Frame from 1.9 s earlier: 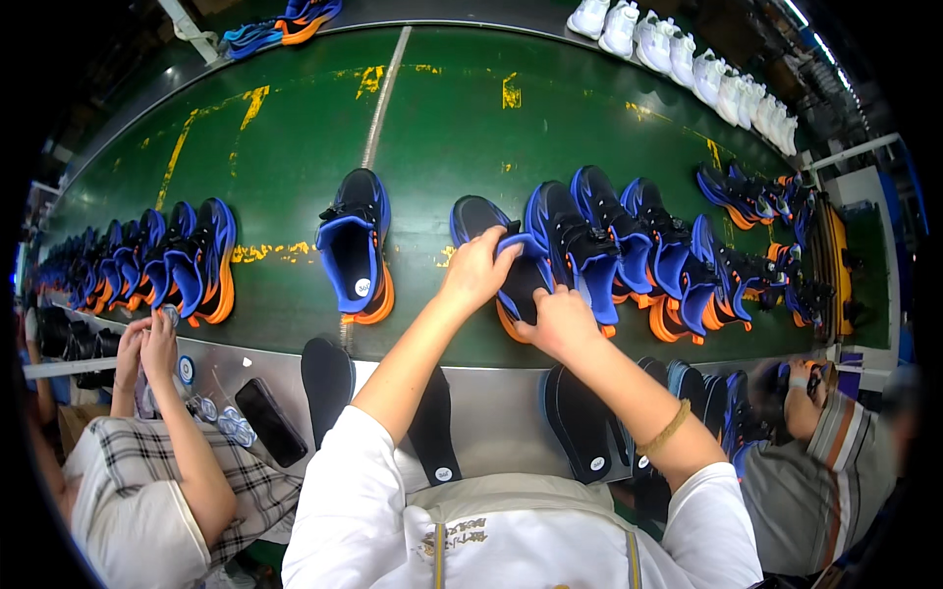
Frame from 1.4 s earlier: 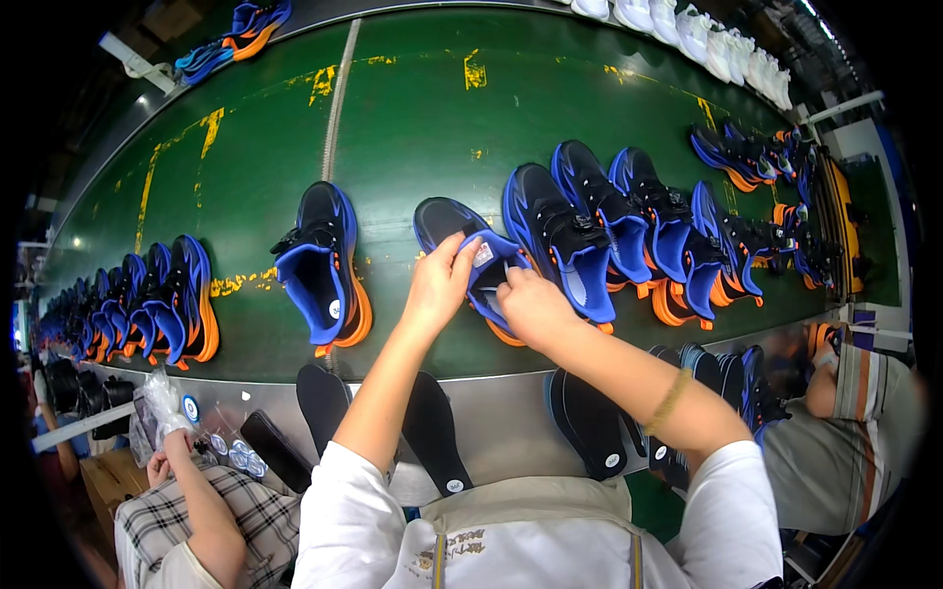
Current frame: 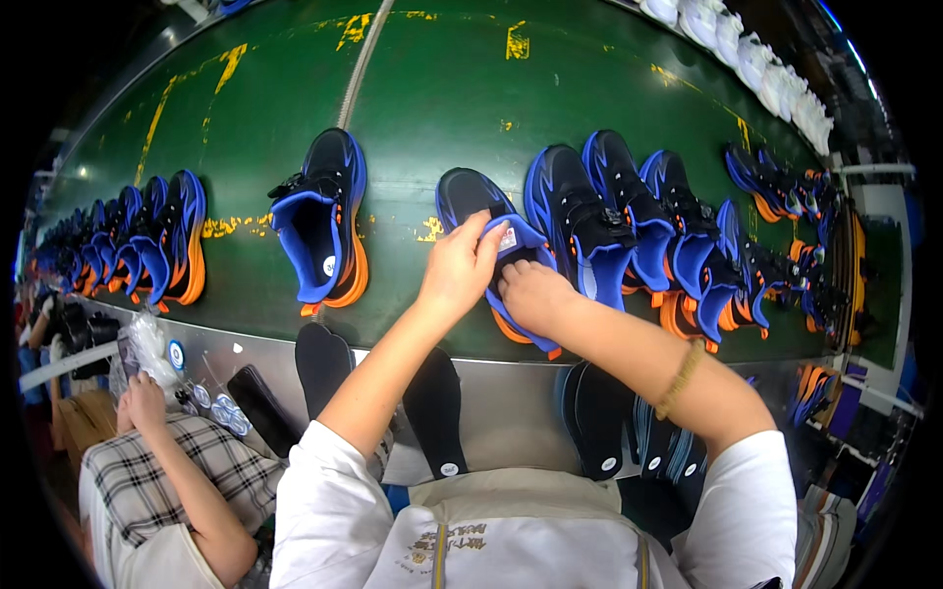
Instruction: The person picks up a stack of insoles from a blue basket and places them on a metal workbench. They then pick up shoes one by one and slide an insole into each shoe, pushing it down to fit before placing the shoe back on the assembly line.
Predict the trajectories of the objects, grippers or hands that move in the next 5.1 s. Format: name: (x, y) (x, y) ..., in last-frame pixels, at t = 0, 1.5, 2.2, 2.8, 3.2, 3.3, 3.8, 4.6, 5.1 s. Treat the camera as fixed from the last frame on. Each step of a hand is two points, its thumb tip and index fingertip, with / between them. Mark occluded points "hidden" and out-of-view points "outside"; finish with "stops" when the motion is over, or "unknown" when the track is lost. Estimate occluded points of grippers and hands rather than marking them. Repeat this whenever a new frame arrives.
black, blue and orange sneaker: (494, 253) (425, 195) stops
black, blue and orange sneaker: (578, 228) (578, 228) (566, 260) (556, 256) (556, 249) (556, 249) (550, 249) (546, 253) (519, 229)
black insole with blue underside: (510, 268) (440, 206) stops
black insole with blue underside: hidden (683, 403) (624, 292) (582, 276) (572, 272) (573, 272) (576, 274) (583, 280) (573, 268)
left hand: (502, 230)/(494, 221) (402, 138)/(398, 111) (578, 222)/(556, 215) (569, 235)/(546, 216) (567, 234)/(553, 221) (566, 233)/(553, 220) (589, 241)/(580, 215) (581, 266)/(573, 224) (637, 254)/(641, 222)
right hand: (503, 294)/(500, 276) (655, 443)/(676, 428) (642, 340)/(646, 333) (598, 319)/(602, 308) (580, 301)/(579, 298) (581, 301)/(579, 298) (542, 279)/(530, 255) (610, 357)/(618, 345) (663, 287)/(674, 267)

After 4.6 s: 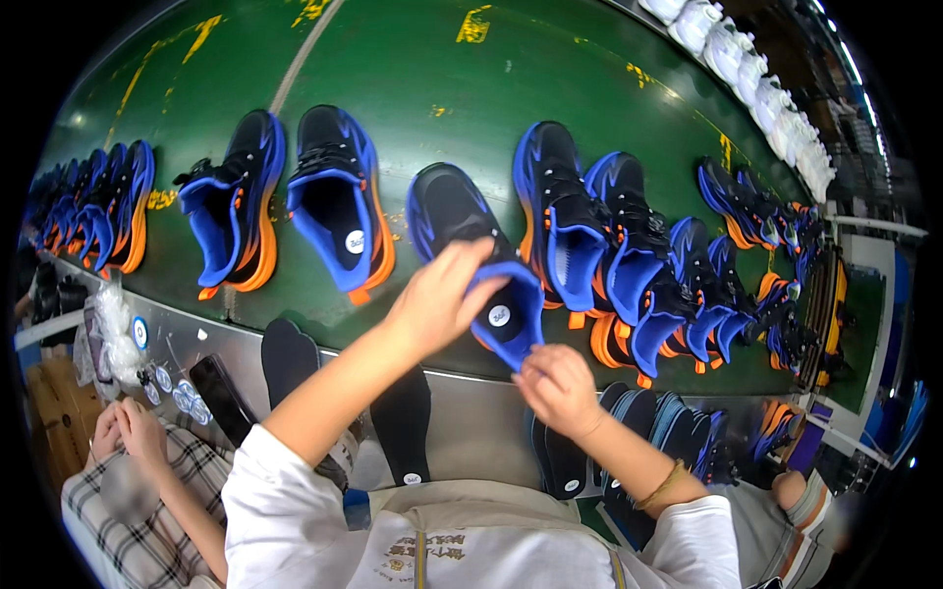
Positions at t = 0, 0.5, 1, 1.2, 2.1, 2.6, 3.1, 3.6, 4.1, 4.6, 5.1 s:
black, blue and orange sneaker: (471, 262) (442, 239) stops
black, blue and orange sneaker: (560, 216) (560, 216) (564, 238) (556, 230) (549, 268) (557, 277) (556, 274) (554, 278) (570, 301) (531, 235) (531, 235)
black, blue and orange sneaker: (626, 236) (626, 236) (626, 236) (626, 236) (626, 236) (626, 236) (626, 236) (626, 236) (626, 236) (626, 236) (621, 282)
black insole with blue underside: (494, 306) (483, 297) (471, 286) stops
black insole with blue underside: hidden hidden (684, 442) (675, 439) (586, 309) (593, 315) (566, 301) (581, 313) (612, 344) (574, 280) (574, 280)
black insole with blue underside: hidden hidden hidden hidden hidden hidden hidden hidden (684, 427) (662, 429) (731, 373)
left hand: (495, 290)/(490, 247) (555, 289)/(565, 258) (584, 269)/(617, 234) (581, 239)/(608, 193) (589, 260)/(580, 255) (585, 268)/(571, 257) (585, 276)/(580, 271) (580, 274)/(594, 248) (596, 341)/(602, 330) (641, 208)/(640, 199) (675, 266)/(646, 253)
right hand: (520, 378)/(527, 369) (595, 310)/(611, 292) (682, 401)/(695, 384) (650, 469)/(676, 446) (589, 341)/(589, 334) (596, 355)/(603, 341) (573, 325)/(574, 316) (581, 363)/(586, 337) (596, 412)/(604, 400) (634, 464)/(654, 457) (719, 421)/(728, 417)

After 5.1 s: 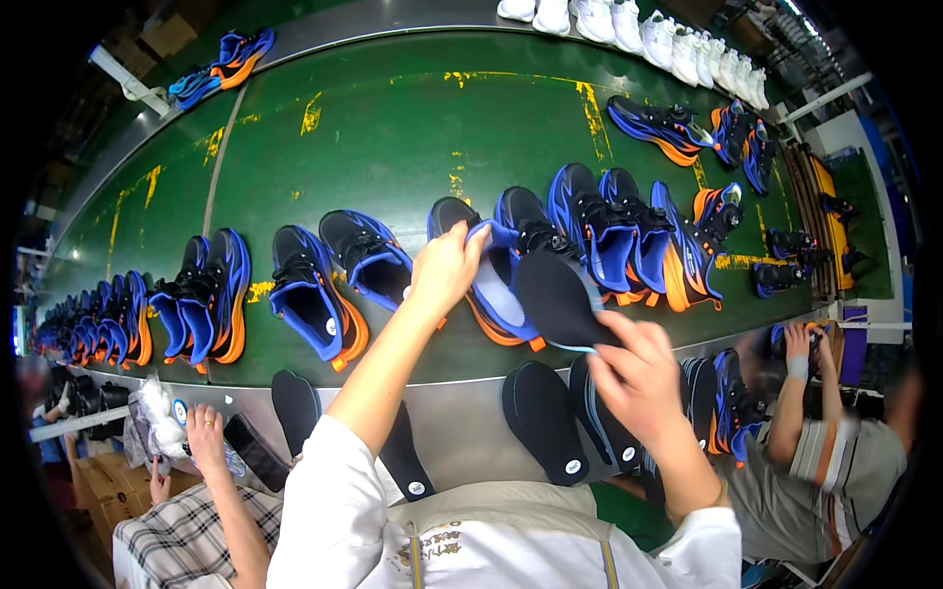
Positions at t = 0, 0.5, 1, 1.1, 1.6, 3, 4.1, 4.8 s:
black, blue and orange sneaker: (536, 236) (536, 236) (536, 236) (536, 236) (536, 236) (541, 259) (536, 264) (532, 272)
black insole with blue underside: (561, 300) (491, 291) (494, 288) (493, 288) (495, 296) hidden (499, 307) (499, 307)
black insole with blue underside: hidden hidden hidden hidden hidden (733, 341) (536, 289) (536, 291)
left hand: (484, 231)/(464, 234) (481, 246)/(462, 251) (482, 250)/(471, 254) (481, 252)/(473, 255) (480, 260)/(474, 234) (563, 269)/(555, 230) (543, 246)/(521, 265) (536, 253)/(531, 232)
right hand: (599, 362)/(606, 353) (504, 329)/(516, 312) (502, 313)/(502, 311) (506, 317)/(505, 311) (512, 330)/(516, 325) (716, 376)/(728, 360) (554, 305)/(554, 301) (548, 324)/(558, 320)

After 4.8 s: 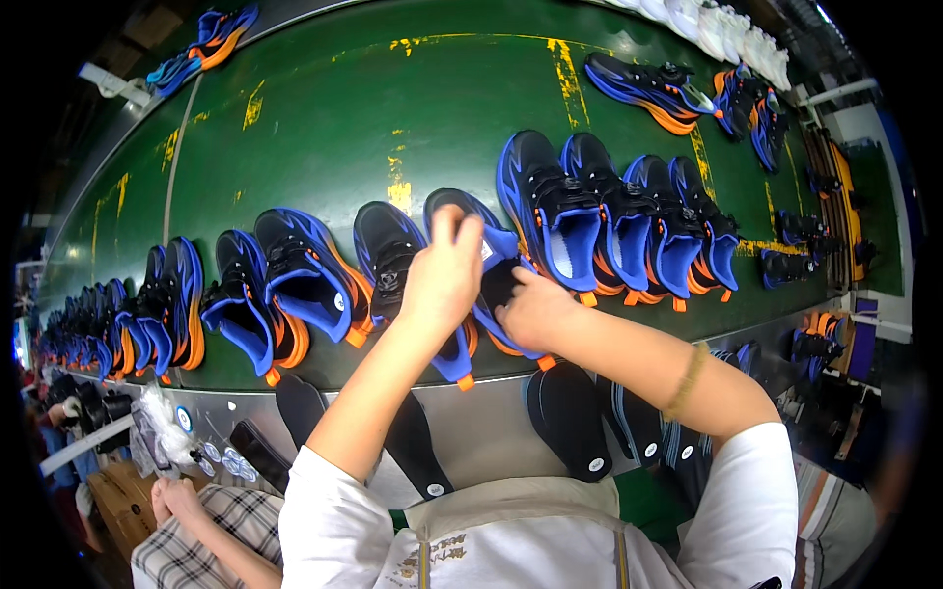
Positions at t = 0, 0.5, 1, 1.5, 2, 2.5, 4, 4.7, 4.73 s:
black, blue and orange sneaker: (548, 209) (548, 209) (548, 209) (548, 209) (566, 256) (563, 257) (572, 262) (577, 278) (577, 278)
black, blue and orange sneaker: (607, 214) (607, 214) (607, 214) (607, 214) (607, 214) (607, 214) (607, 214) (627, 221) (621, 218)
black insole with blue underside: (501, 287) (518, 320) (508, 304) (493, 302) stops
black insole with blue underside: hidden hidden hidden (650, 391) (656, 308) (588, 273) (594, 293) (584, 305) (584, 305)
left hand: (482, 253)/(473, 228) (498, 309)/(497, 290) (455, 269)/(459, 251) (446, 197)/(449, 213) (593, 208)/(560, 228) (593, 225)/(564, 236) (596, 270)/(588, 240) (655, 246)/(649, 198) (651, 251)/(648, 198)
right hand: (506, 330)/(522, 322) (541, 389)/(548, 376) (598, 301)/(605, 283) (640, 444)/(658, 431) (687, 361)/(694, 351) (603, 310)/(608, 290) (624, 351)/(627, 335) (717, 422)/(731, 410) (722, 418)/(735, 407)

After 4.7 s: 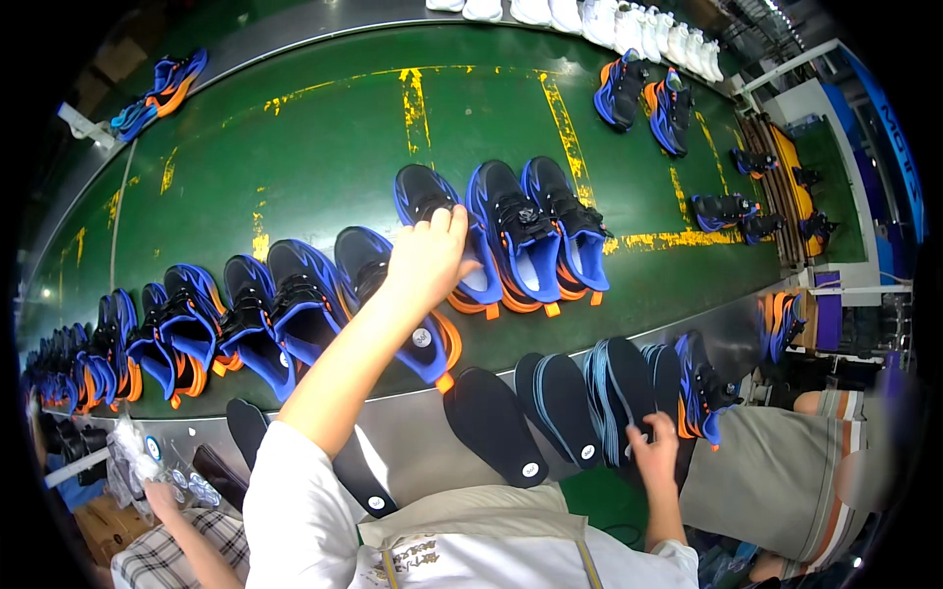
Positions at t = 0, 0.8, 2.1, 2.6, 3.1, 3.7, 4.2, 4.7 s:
black, blue and orange sneaker: (446, 236) (447, 260) (442, 262) (452, 269) (462, 262) stops
black insole with blue underside: (631, 383) (464, 271) (467, 291) (481, 297) (478, 285) stops
black insole with blue underside: hidden hidden hidden (593, 369) (598, 385) (575, 272) (534, 265) (528, 260)
left hand: (472, 263)/(456, 210) (467, 236)/(450, 237) (454, 246)/(449, 228) (456, 295)/(456, 286) (462, 216)/(442, 207) (538, 212)/(507, 217) (531, 215)/(500, 225) (528, 219)/(493, 239)
right hand: (632, 430)/(648, 417) (472, 305)/(479, 295) (483, 332)/(502, 324) (509, 368)/(513, 360) (592, 425)/(609, 401) (592, 313)/(594, 311) (541, 306)/(547, 294) (524, 282)/(521, 276)

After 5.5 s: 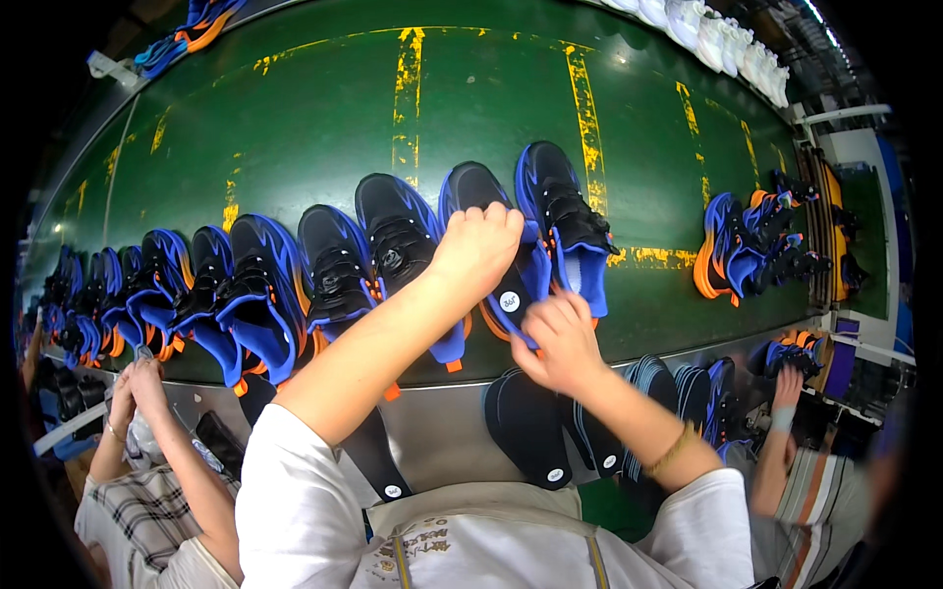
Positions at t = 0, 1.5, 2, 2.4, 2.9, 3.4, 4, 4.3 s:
black, blue and orange sneaker: (564, 225) (571, 237) (566, 260) (566, 254) (577, 255) (577, 258) stops
black insole with blue underside: hidden (687, 335) (586, 284) (579, 277) (579, 268) (577, 266) (582, 286) (591, 297)
left hand: (501, 250)/(501, 225) (587, 238)/(584, 199) (588, 232)/(557, 233) (592, 238)/(561, 225) (600, 229)/(568, 230) (601, 237)/(578, 225) (569, 249)/(570, 237) (571, 280)/(573, 268)
right hand: (521, 336)/(529, 326) (701, 345)/(692, 343) (597, 314)/(597, 312) (587, 307)/(596, 296) (581, 290)/(582, 287) (578, 294)/(578, 287) (596, 329)/(603, 320) (596, 366)/(604, 356)

